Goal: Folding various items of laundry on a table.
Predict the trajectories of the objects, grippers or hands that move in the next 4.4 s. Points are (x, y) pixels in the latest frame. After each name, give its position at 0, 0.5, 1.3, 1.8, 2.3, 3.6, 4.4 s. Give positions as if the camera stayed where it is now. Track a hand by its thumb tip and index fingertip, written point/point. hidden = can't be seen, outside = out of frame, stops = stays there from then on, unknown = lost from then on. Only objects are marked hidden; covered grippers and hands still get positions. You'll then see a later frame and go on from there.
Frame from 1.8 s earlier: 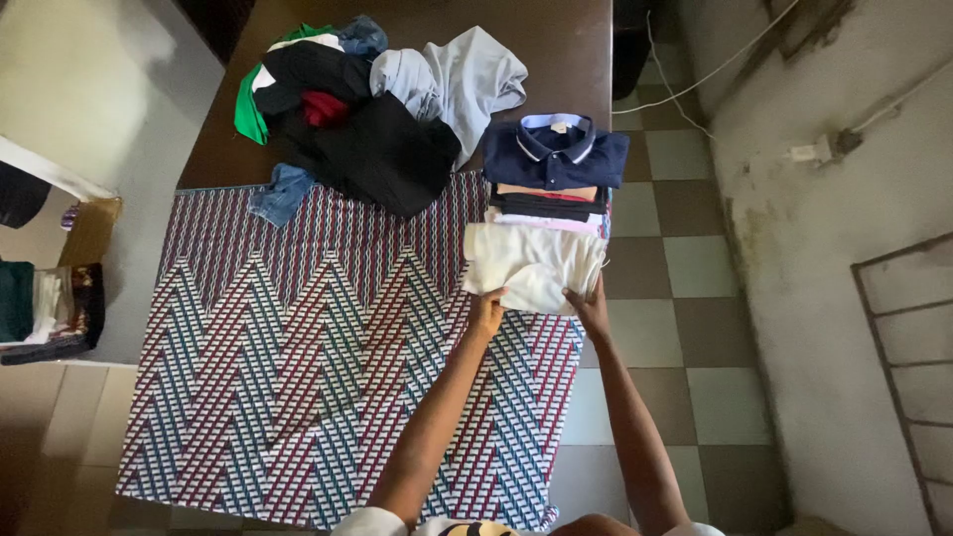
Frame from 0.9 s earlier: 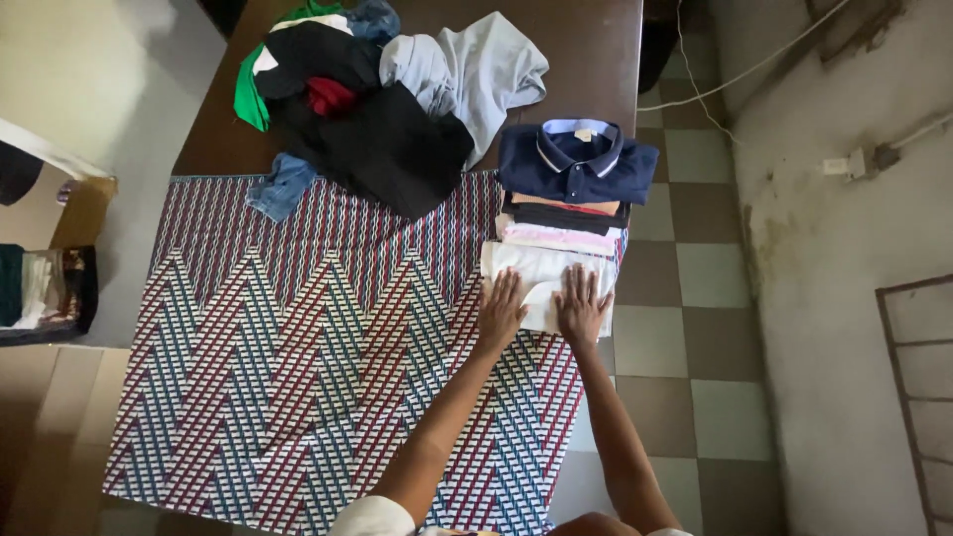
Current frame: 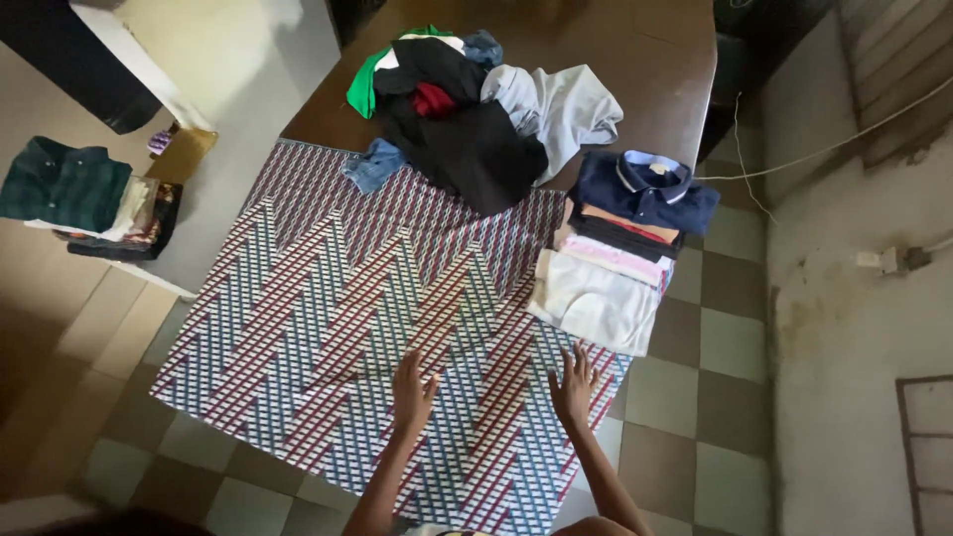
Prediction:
black trousers with gold buckle: (476, 153) (476, 153) (476, 153) (475, 135) (404, 8) (344, 35) (345, 310)
left hand: (438, 372)/(417, 348) (402, 314)/(388, 284) (374, 278)/(365, 252) (377, 274)/(369, 252) (381, 269)/(370, 243) (285, 76)/(329, 87) (254, 270)/(287, 271)
right hand: (550, 369)/(563, 346) (478, 336)/(488, 319) (516, 214)/(534, 223) (530, 126)/(541, 140) outside (393, 306)/(397, 299) (430, 330)/(439, 320)

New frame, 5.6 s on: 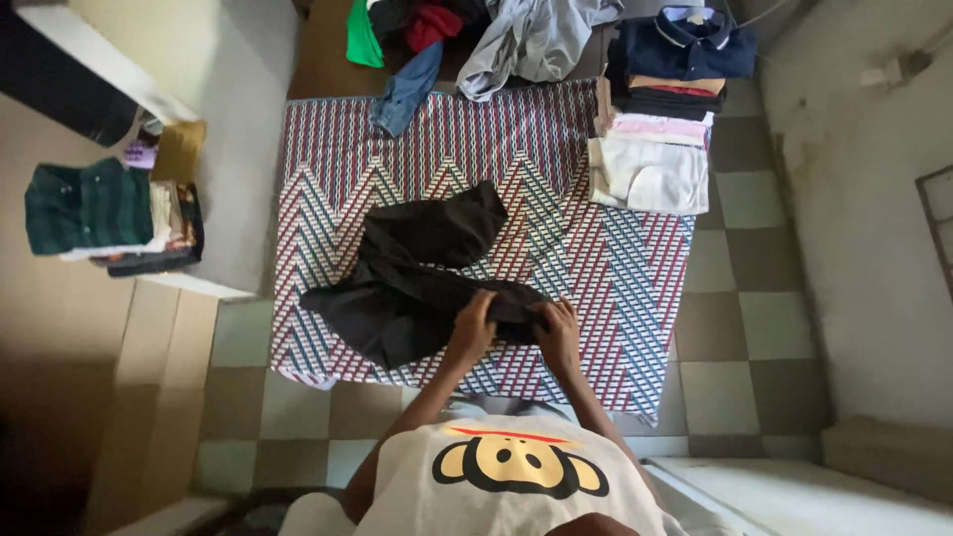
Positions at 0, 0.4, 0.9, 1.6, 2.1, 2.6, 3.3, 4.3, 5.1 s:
black trousers with gold buckle: (417, 283) (440, 297) (442, 302) (399, 279) (468, 316) (514, 341) (521, 379) (470, 355) (455, 326)
left hand: (494, 321)/(498, 292) (426, 328)/(429, 294) (415, 310)/(418, 306) (476, 308)/(477, 269) (397, 291)/(398, 278) (359, 384)/(360, 380) (451, 256)/(447, 238) (108, 267)/(105, 267) (231, 273)/(223, 271)
right hand: (538, 322)/(535, 304) (583, 318)/(568, 298) (578, 301)/(566, 294) (488, 300)/(490, 269) (617, 316)/(629, 301) (719, 310)/(715, 330) (738, 427)/(739, 394) (826, 340)/(827, 340) (661, 307)/(683, 297)

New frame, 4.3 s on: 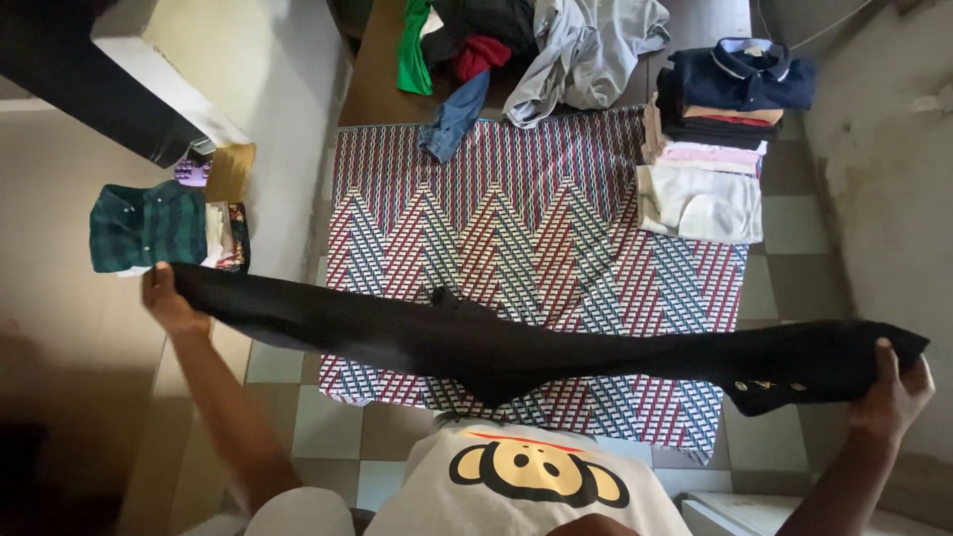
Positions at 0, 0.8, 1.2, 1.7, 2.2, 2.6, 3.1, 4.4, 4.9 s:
black trousers with gold buckle: (514, 354) (489, 327) (478, 332) (498, 313) (525, 317) (531, 316) (530, 312) (490, 360) (509, 306)
left hand: (163, 260)/(158, 261) (272, 270)/(265, 268) (256, 282)/(234, 298) (220, 243)/(213, 235) (318, 279)/(305, 286) (338, 262)/(321, 250) (322, 254)/(308, 254) (91, 351)/(90, 339) (271, 234)/(258, 237)
right hand: (877, 347)/(877, 347) (695, 314)/(719, 304) (686, 317)/(710, 331) (750, 305)/(746, 309) (748, 307)/(743, 309) (744, 310)/(738, 313) (734, 321)/(737, 331) (897, 384)/(895, 393) (776, 277)/(782, 277)

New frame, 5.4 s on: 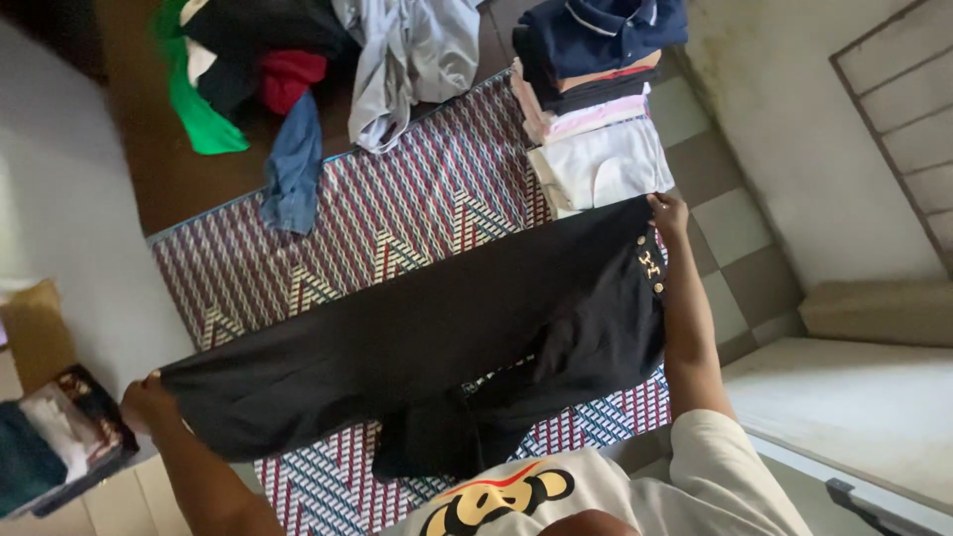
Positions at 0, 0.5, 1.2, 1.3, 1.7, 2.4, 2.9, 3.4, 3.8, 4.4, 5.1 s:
black trousers with gold buckle: (447, 339) (452, 339) (467, 321) (463, 308) (473, 297) (465, 291) (458, 292) (459, 296) (455, 302) (469, 299) (457, 311)
left hand: (156, 359)/(152, 379) (180, 368)/(145, 387) (381, 430)/(368, 425) (409, 427)/(382, 419) (349, 439)/(352, 437) (386, 390)/(369, 398) (335, 503)/(343, 514) (348, 454)/(321, 456) (287, 473)/(284, 471) outside outside
right hand: (647, 193)/(651, 193) (646, 219)/(659, 213) (656, 295)/(668, 294) (655, 293)/(668, 288) (676, 262)/(683, 262) (652, 257)/(657, 251) (652, 256)/(652, 250) (649, 258)/(654, 255) (655, 258)/(659, 253) (673, 244)/(670, 242) (680, 224)/(676, 222)

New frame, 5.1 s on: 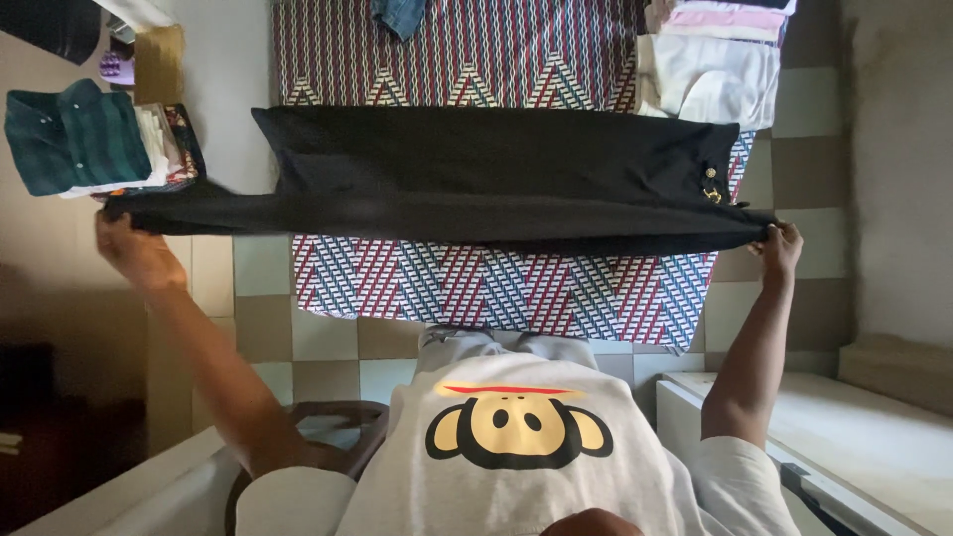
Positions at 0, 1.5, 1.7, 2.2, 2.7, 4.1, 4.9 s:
black trousers with gold buckle: (506, 186) (504, 189) (497, 186) (500, 171) (511, 189) (524, 172) (510, 200)
left hand: (131, 213)/(116, 196) (201, 251)/(203, 254) (172, 208)/(156, 205) (215, 176)/(203, 162) (269, 255)/(249, 224) (260, 193)/(228, 172) (238, 264)/(238, 258)
right hand: (773, 222)/(769, 219) (759, 233)/(755, 226) (768, 220)/(763, 216) (789, 195)/(788, 193) (779, 207)/(769, 200) (774, 184)/(788, 188) (733, 270)/(733, 261)

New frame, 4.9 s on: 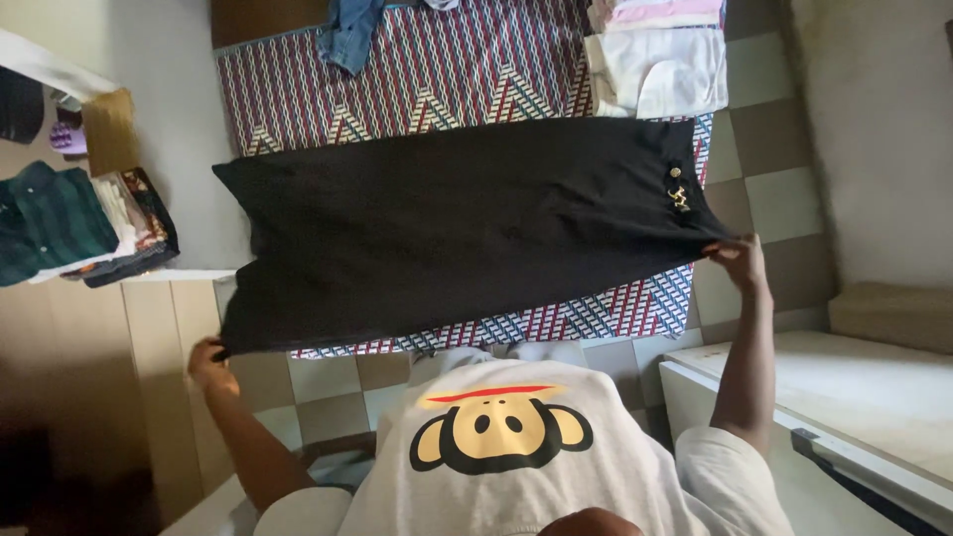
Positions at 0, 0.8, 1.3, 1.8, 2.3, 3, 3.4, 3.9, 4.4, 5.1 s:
black trousers with gold buckle: (476, 226) (475, 232) (468, 220) (464, 207) (468, 205) (466, 226) (461, 196) (417, 181) (426, 192) (424, 203)
left hand: (215, 340)/(214, 334) (248, 366)/(253, 360) (305, 307)/(270, 303) (275, 327)/(287, 342) (276, 326)/(259, 335) (254, 225)/(264, 229) (249, 229)/(256, 230) (271, 252)/(286, 261) (269, 292)/(283, 301) (252, 307)/(257, 324)
right hand: (704, 255)/(702, 245) (686, 269)/(693, 258) (570, 265)/(590, 242) (552, 262)/(576, 232) (560, 262)/(583, 230) (318, 188)/(319, 185) (269, 158)/(255, 138) (232, 162)/(225, 150) (378, 254)/(376, 246) (540, 282)/(555, 271)

